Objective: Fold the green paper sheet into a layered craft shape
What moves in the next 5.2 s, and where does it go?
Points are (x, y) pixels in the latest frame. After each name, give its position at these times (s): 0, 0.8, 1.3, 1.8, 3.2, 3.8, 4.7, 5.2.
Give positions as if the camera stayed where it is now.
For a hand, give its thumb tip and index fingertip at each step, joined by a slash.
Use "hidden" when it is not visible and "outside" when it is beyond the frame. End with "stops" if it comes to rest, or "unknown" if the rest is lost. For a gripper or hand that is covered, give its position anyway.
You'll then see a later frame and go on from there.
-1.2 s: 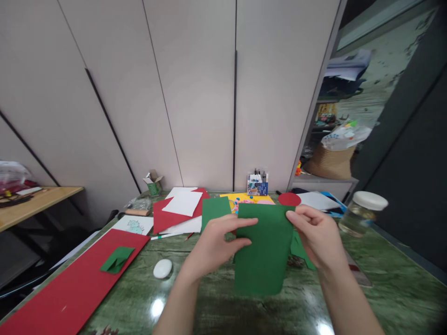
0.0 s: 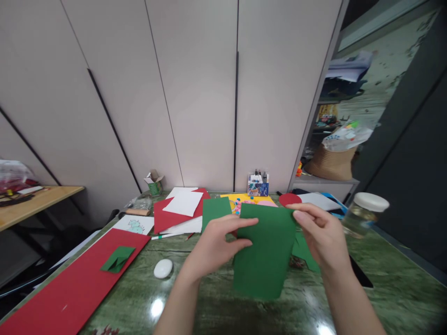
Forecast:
green paper sheet: (264, 250) (265, 255) (263, 248) (265, 250) (262, 236) (262, 231) (259, 225) (259, 223)
left hand: (249, 241)/(258, 221) (250, 242)/(260, 222) (249, 238)/(256, 216) (250, 239)/(258, 218) (247, 239)/(248, 201) (247, 239)/(244, 197) stops
right hand: (292, 213)/(290, 209) (291, 210)/(291, 217) (285, 214)/(292, 226) (288, 211)/(292, 224) (279, 213)/(286, 226) (279, 212)/(280, 222) (279, 214)/(277, 219) (279, 214)/(277, 219)

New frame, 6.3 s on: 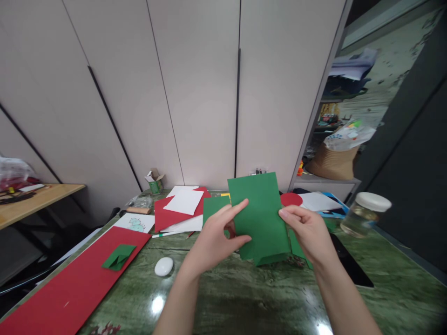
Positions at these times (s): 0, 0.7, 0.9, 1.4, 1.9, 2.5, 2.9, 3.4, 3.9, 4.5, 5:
green paper sheet: (258, 217) (255, 212) (255, 212) (254, 210) (253, 207) (253, 203) (252, 202) (251, 202) (250, 201) (247, 200) (243, 216)
left hand: (247, 236)/(249, 199) (247, 238)/(244, 197) (246, 238)/(244, 197) (245, 236)/(240, 195) (243, 232)/(248, 207) (245, 235)/(244, 200) (240, 223)/(244, 198) (239, 224)/(243, 197) (238, 224)/(241, 196) (237, 223)/(240, 195) (226, 209)/(210, 181)
right hand: (279, 212)/(278, 217) (277, 213)/(279, 221) (277, 213)/(277, 221) (278, 213)/(281, 223) (277, 213)/(277, 220) (278, 214)/(279, 221) (276, 214)/(277, 221) (276, 214)/(277, 222) (276, 217)/(278, 222) (274, 219)/(276, 225) (275, 229)/(277, 236)

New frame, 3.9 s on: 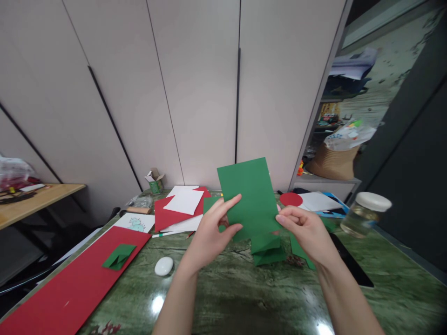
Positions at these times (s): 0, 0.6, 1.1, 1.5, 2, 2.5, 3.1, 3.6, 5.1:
green paper sheet: (249, 200) (246, 199) (242, 215) (241, 236) (250, 244) (250, 241) (248, 241) (250, 248) (246, 249)
left hand: (237, 223)/(240, 195) (235, 222)/(238, 194) (225, 208)/(209, 180) (232, 219)/(231, 210) (244, 231)/(249, 224) (243, 225)/(245, 227) (242, 228)/(245, 231) (239, 234)/(243, 235) (229, 233)/(232, 236)
right hand: (275, 216)/(277, 221) (273, 218)/(275, 224) (274, 228)/(276, 235) (270, 236)/(265, 232) (255, 228)/(253, 233) (255, 229)/(254, 233) (255, 234)/(251, 234) (258, 234)/(258, 244) (255, 235)/(250, 238)

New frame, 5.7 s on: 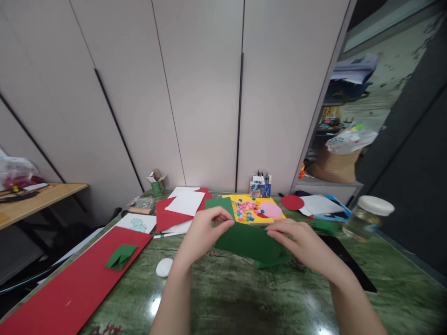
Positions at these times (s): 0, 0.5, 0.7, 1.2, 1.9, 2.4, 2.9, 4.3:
green paper sheet: (251, 242) (260, 257) (267, 263) (261, 253) (257, 251) (257, 248) (256, 250) (258, 239)
left hand: (232, 222)/(233, 225) (254, 232)/(256, 233) (255, 233)/(256, 234) (250, 230)/(252, 232) (248, 231)/(250, 235) (248, 231)/(247, 234) (247, 235)/(247, 235) (253, 227)/(251, 230)
right hand: (270, 232)/(264, 235) (259, 234)/(254, 239) (259, 233)/(254, 240) (258, 232)/(253, 236) (256, 234)/(250, 238) (257, 236)/(252, 239) (256, 236)/(254, 243) (268, 230)/(265, 233)

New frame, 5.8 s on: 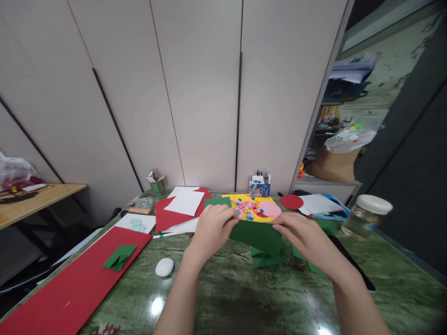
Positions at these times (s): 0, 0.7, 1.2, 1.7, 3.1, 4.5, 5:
green paper sheet: (255, 234) (255, 234) (256, 232) (261, 246) (257, 246) (283, 247) (273, 243)
left hand: (236, 219)/(236, 222) (228, 219)/(228, 222) (230, 214)/(230, 216) (253, 228)/(255, 228) (250, 235)/(251, 231) (223, 232)/(224, 237) (262, 233)/(262, 231)
right hand: (277, 226)/(273, 229) (280, 226)/(276, 228) (285, 224)/(284, 228) (262, 229)/(262, 231) (267, 235)/(265, 240) (313, 225)/(312, 226) (277, 227)/(277, 234)

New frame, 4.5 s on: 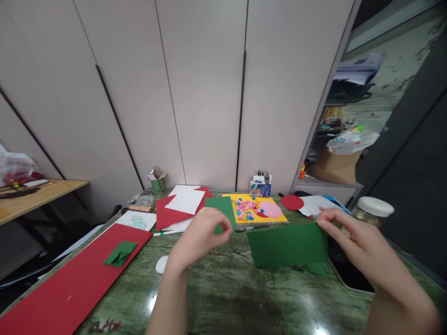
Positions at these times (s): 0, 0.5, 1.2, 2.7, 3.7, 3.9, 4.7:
green paper sheet: (288, 246) (278, 241) (281, 237) (261, 245) (244, 222) (250, 224) (260, 247)
left hand: (228, 230)/(229, 235) (266, 232)/(267, 229) (257, 236)/(258, 239) (254, 235)/(254, 236) (228, 219)/(227, 223) (234, 221)/(233, 226) (255, 236)/(255, 241)
right hand: (319, 224)/(317, 226) (282, 226)/(282, 233) (302, 224)/(305, 230) (265, 232)/(261, 232) (288, 226)/(287, 227) (287, 223)/(285, 222) (263, 238)/(260, 242)

